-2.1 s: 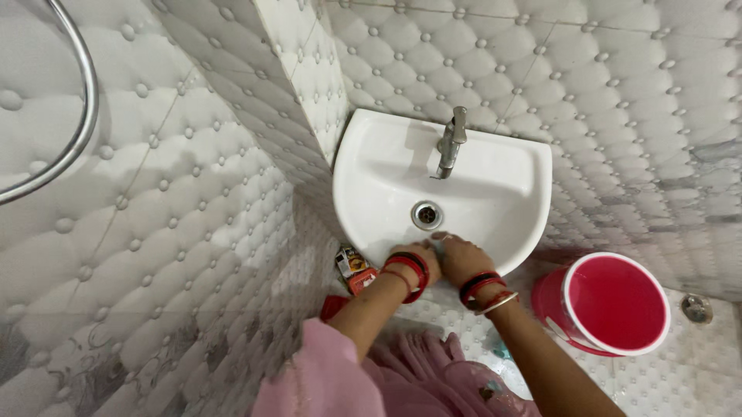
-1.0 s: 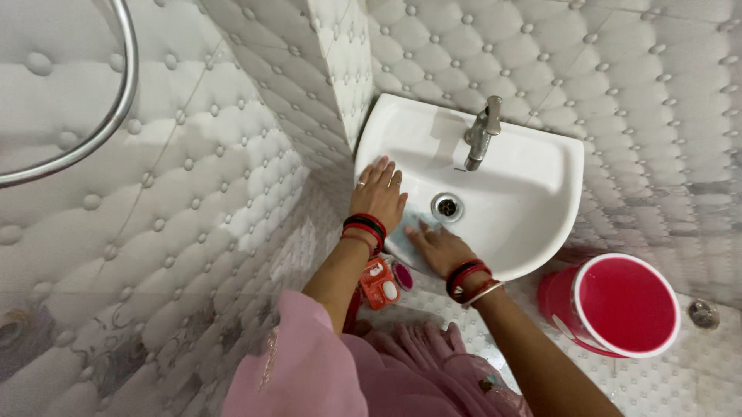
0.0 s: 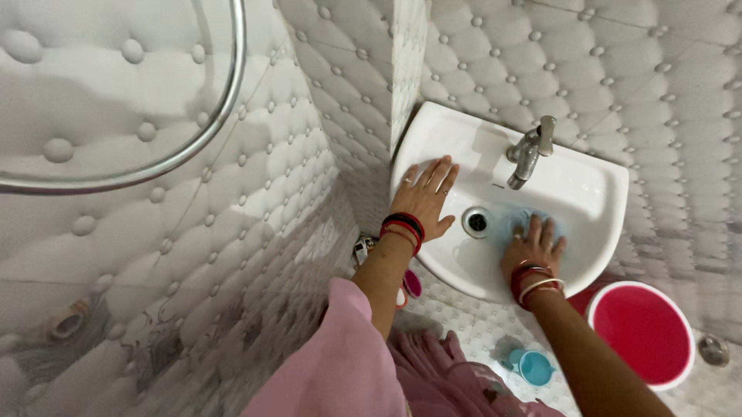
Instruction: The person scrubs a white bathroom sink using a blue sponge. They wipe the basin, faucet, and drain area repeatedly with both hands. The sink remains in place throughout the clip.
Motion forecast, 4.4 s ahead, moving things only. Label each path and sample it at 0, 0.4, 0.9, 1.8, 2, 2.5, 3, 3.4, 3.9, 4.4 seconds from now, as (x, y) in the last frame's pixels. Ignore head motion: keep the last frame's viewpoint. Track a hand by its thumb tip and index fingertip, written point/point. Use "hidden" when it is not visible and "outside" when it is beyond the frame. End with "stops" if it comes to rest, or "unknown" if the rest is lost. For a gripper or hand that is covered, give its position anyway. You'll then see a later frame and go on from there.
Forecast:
light blue mesh scrubbing sponge: (518, 227) (492, 227) (469, 215) (517, 228) (452, 233) (469, 252) (481, 252) (486, 257) (478, 252) (495, 249)
left hand: (451, 217)/(455, 162) (460, 205)/(453, 157) (455, 196)/(453, 157) (458, 190)/(454, 157) (457, 190)/(454, 158) (456, 190)/(453, 159) (459, 193)/(452, 161) (459, 194)/(452, 161) (457, 196)/(451, 162) (458, 200)/(451, 166)
right hand: (507, 244)/(514, 222) (506, 251)/(498, 230) (453, 239)/(451, 212) (498, 249)/(505, 225) (443, 259)/(437, 248) (475, 256)/(468, 234) (459, 263)/(475, 270) (485, 261)/(481, 245) (458, 265)/(474, 255) (502, 258)/(493, 231)

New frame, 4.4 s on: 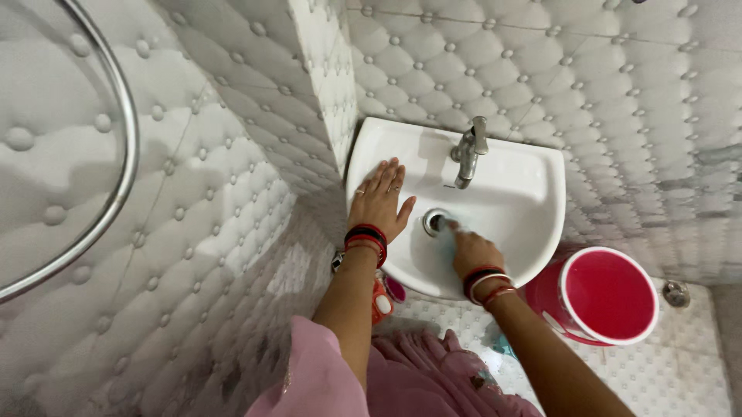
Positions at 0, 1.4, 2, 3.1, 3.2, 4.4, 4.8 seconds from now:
light blue mesh scrubbing sponge: (457, 240) (463, 238) (456, 237) (525, 155) (511, 156) (522, 211) (474, 248)
right hand: (464, 247)/(453, 222) (460, 259)/(455, 239) (456, 263)/(447, 240) (514, 181)/(517, 153) (499, 176)/(503, 150) (518, 239)/(514, 217) (461, 267)/(462, 255)

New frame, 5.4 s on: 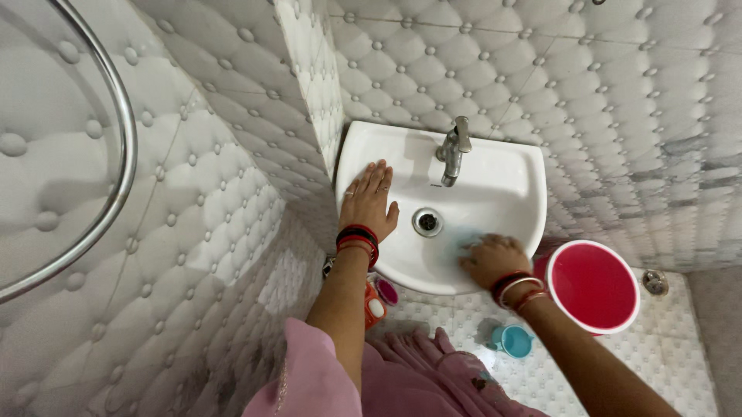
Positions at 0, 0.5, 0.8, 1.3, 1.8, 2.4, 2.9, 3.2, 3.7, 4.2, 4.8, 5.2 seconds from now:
light blue mesh scrubbing sponge: (470, 247) (451, 247) (433, 237) (395, 238) (412, 245) (386, 226) (384, 216) (432, 237) (435, 222) (409, 212) (416, 215) (435, 230)
left hand: (394, 205)/(388, 167) (394, 212)/(388, 171) (430, 273)/(427, 236) (381, 227)/(385, 222) (428, 267)/(412, 242) (397, 251)/(386, 226) (389, 234)/(382, 206) (436, 259)/(431, 231) (438, 247)/(428, 224) (414, 236)/(389, 210) (408, 229)/(395, 205) (426, 245)/(427, 226)
right hand: (464, 262)/(462, 257) (446, 262)/(449, 247) (428, 246)/(446, 233) (453, 241)/(467, 236) (454, 242)/(462, 245) (457, 233)/(462, 248) (457, 239)/(467, 239) (463, 234)/(469, 238) (462, 234)/(471, 239) (466, 232)/(473, 229) (473, 230)/(475, 229) (473, 234)/(476, 228)

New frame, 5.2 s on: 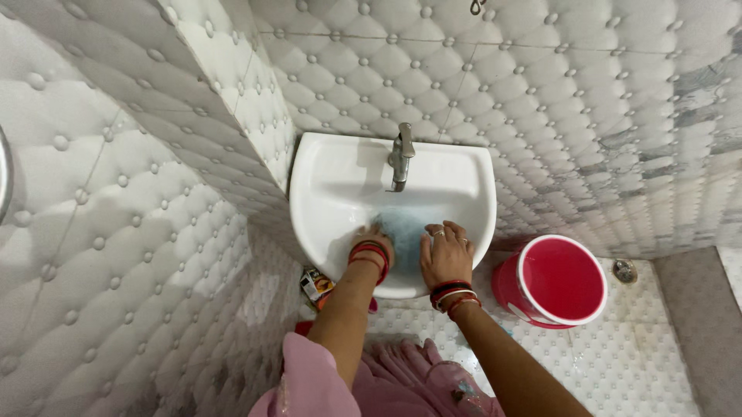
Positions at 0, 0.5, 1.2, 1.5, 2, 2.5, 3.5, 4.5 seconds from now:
light blue mesh scrubbing sponge: (399, 235) (410, 232) (459, 204) (409, 227) (411, 226) (361, 242) (353, 157) (359, 157)
left hand: (389, 250)/(391, 232) (402, 261)/(403, 257) (368, 243)/(354, 228) (345, 232)/(334, 204) (345, 229)/(333, 198) (336, 221)/(333, 198) (338, 218)/(319, 178) (339, 219)/(322, 182)
right hand: (425, 236)/(429, 230) (415, 238)/(426, 216) (458, 225)/(465, 211) (421, 247)/(419, 226) (425, 246)/(428, 226) (356, 260)/(368, 246) (354, 164)/(350, 134) (358, 166)/(380, 138)

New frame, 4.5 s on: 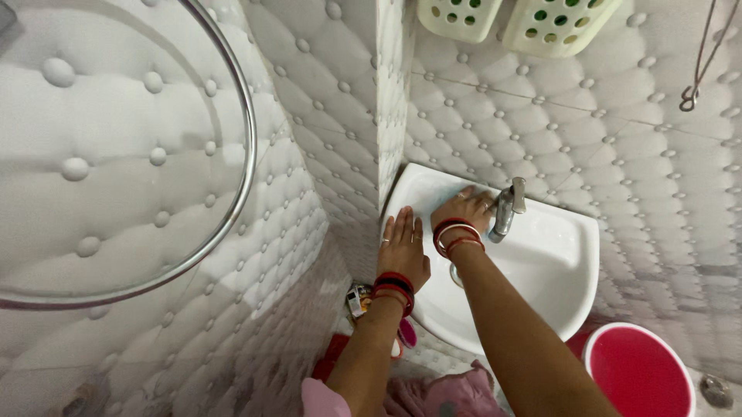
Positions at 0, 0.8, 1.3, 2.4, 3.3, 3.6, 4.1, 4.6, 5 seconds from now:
light blue mesh scrubbing sponge: (452, 199) (451, 228) (486, 249) (517, 216) (537, 225) (553, 237) (561, 244) (562, 246) (498, 316)
left hand: (421, 256)/(415, 216) (420, 257)/(413, 221) (422, 257)/(414, 228) (424, 255)/(417, 232) (423, 257)/(416, 234) (422, 258)/(415, 237) stops
right hand: (449, 208)/(477, 186) (461, 243)/(465, 207) (499, 248)/(502, 223) (524, 217)/(518, 202) (535, 227)/(547, 228) (549, 239)/(571, 226) (562, 253)/(587, 240) (566, 254)/(587, 232) (509, 313)/(500, 280)

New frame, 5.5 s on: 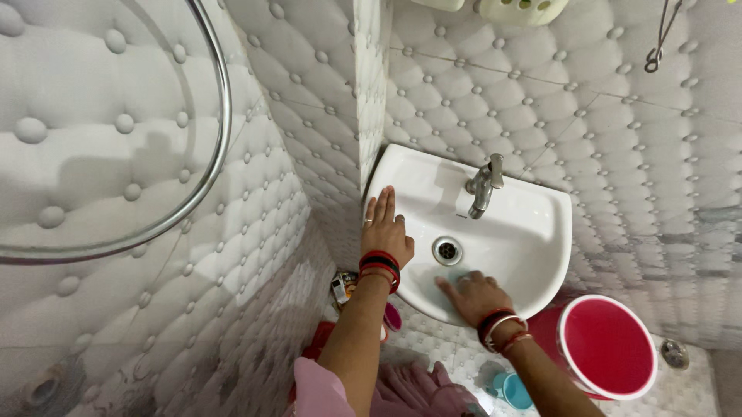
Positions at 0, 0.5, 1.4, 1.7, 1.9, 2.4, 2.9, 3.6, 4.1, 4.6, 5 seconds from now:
light blue mesh scrubbing sponge: (459, 288) (467, 288) (455, 295) (492, 285) (419, 275) (491, 291) (490, 282) (502, 258) (461, 242) (449, 227) (508, 234)
right hand: (444, 285)/(461, 288) (457, 292)/(462, 288) (452, 304)/(471, 324) (487, 290)/(491, 284) (418, 293)/(420, 286) (482, 292)/(493, 295) (477, 288)/(482, 280) (490, 259)/(495, 252) (462, 262)/(460, 241) (457, 239)/(465, 217) (499, 245)/(525, 225)

